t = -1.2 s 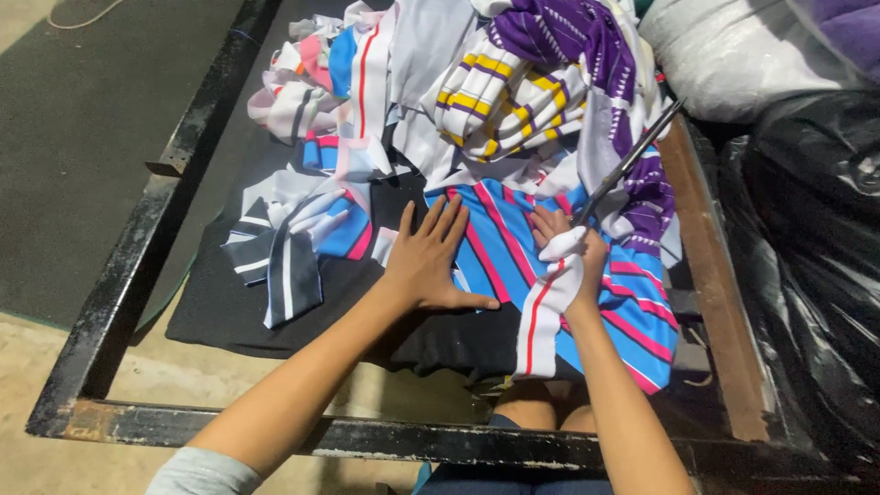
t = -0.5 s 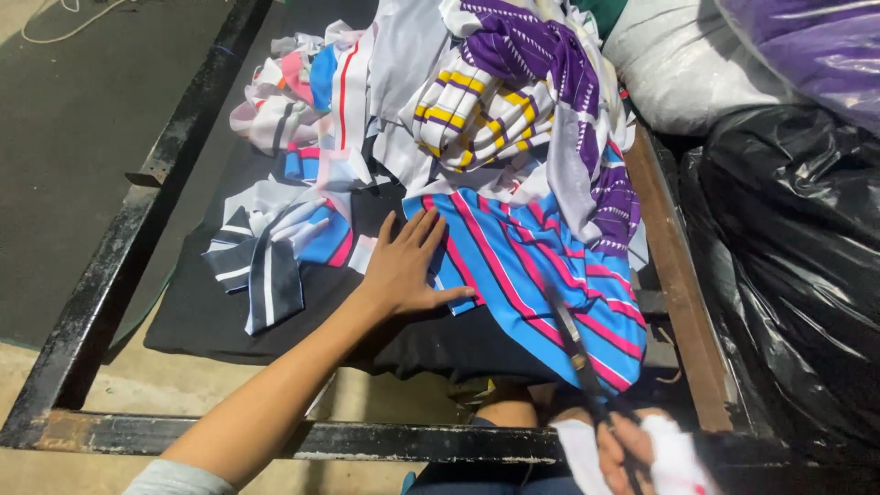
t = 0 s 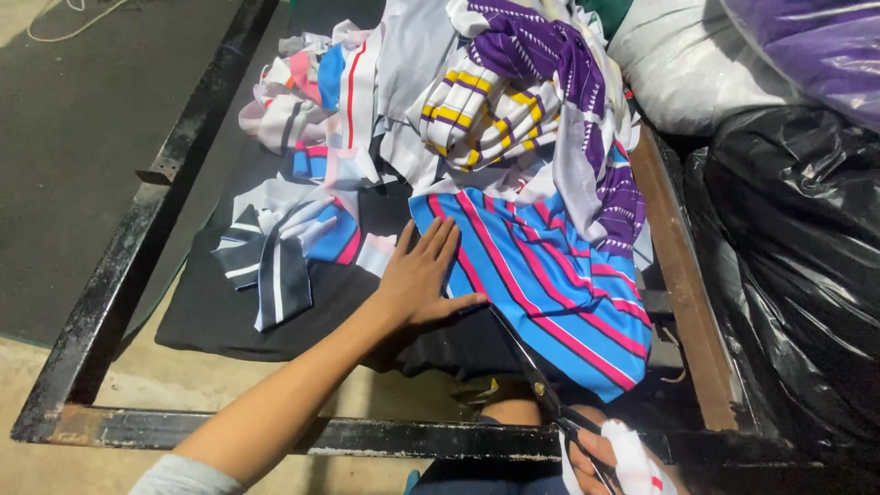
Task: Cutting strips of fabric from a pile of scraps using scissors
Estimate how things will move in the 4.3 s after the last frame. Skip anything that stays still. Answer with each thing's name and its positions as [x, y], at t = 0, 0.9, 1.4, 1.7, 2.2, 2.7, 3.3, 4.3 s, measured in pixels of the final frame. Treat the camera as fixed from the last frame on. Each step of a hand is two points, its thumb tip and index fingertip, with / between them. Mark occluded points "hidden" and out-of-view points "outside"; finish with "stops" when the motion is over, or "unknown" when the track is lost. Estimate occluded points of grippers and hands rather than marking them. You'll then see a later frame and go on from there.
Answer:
left hand: [485, 303]/[458, 226] [483, 307]/[451, 226] [484, 307]/[450, 224] [485, 308]/[442, 219] stops
right hand: [568, 425]/[576, 457] [569, 414]/[583, 454] [562, 419]/[588, 454] [557, 427]/[587, 454] [561, 435]/[575, 444] [556, 431]/[578, 453] [571, 424]/[601, 462] [579, 428]/[603, 468]

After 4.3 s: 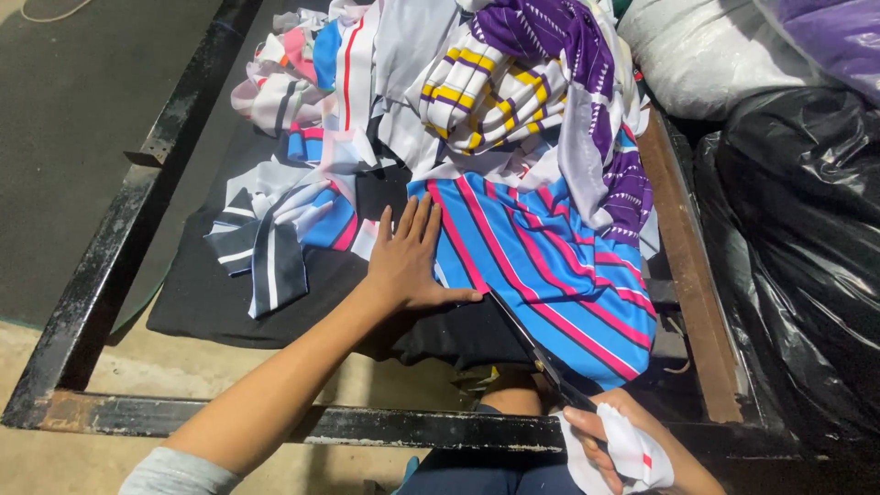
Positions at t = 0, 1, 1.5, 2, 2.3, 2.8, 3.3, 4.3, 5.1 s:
large black scissors: [542, 364] [536, 368] [529, 358] [528, 356] [524, 353] [521, 348] [519, 340] [507, 330] [500, 322]
white fabric strip with red stripe: [630, 448] [616, 452] [610, 441] [607, 443] [601, 437] [598, 434] [594, 423] [580, 418] [571, 413]
left hand: [480, 299]/[436, 203] [477, 301]/[434, 205] [476, 303]/[434, 205] [474, 303]/[434, 204] [473, 304]/[434, 206] [473, 304]/[434, 204] [473, 304]/[434, 204] [472, 301]/[434, 205] [461, 285]/[421, 195]
right hand: [578, 417]/[602, 457] [566, 411]/[576, 442] [559, 408]/[576, 439] [558, 403]/[578, 438] [561, 406]/[571, 436] [548, 397]/[575, 421] [547, 385]/[567, 426] [525, 373]/[559, 408] [507, 362]/[552, 398]

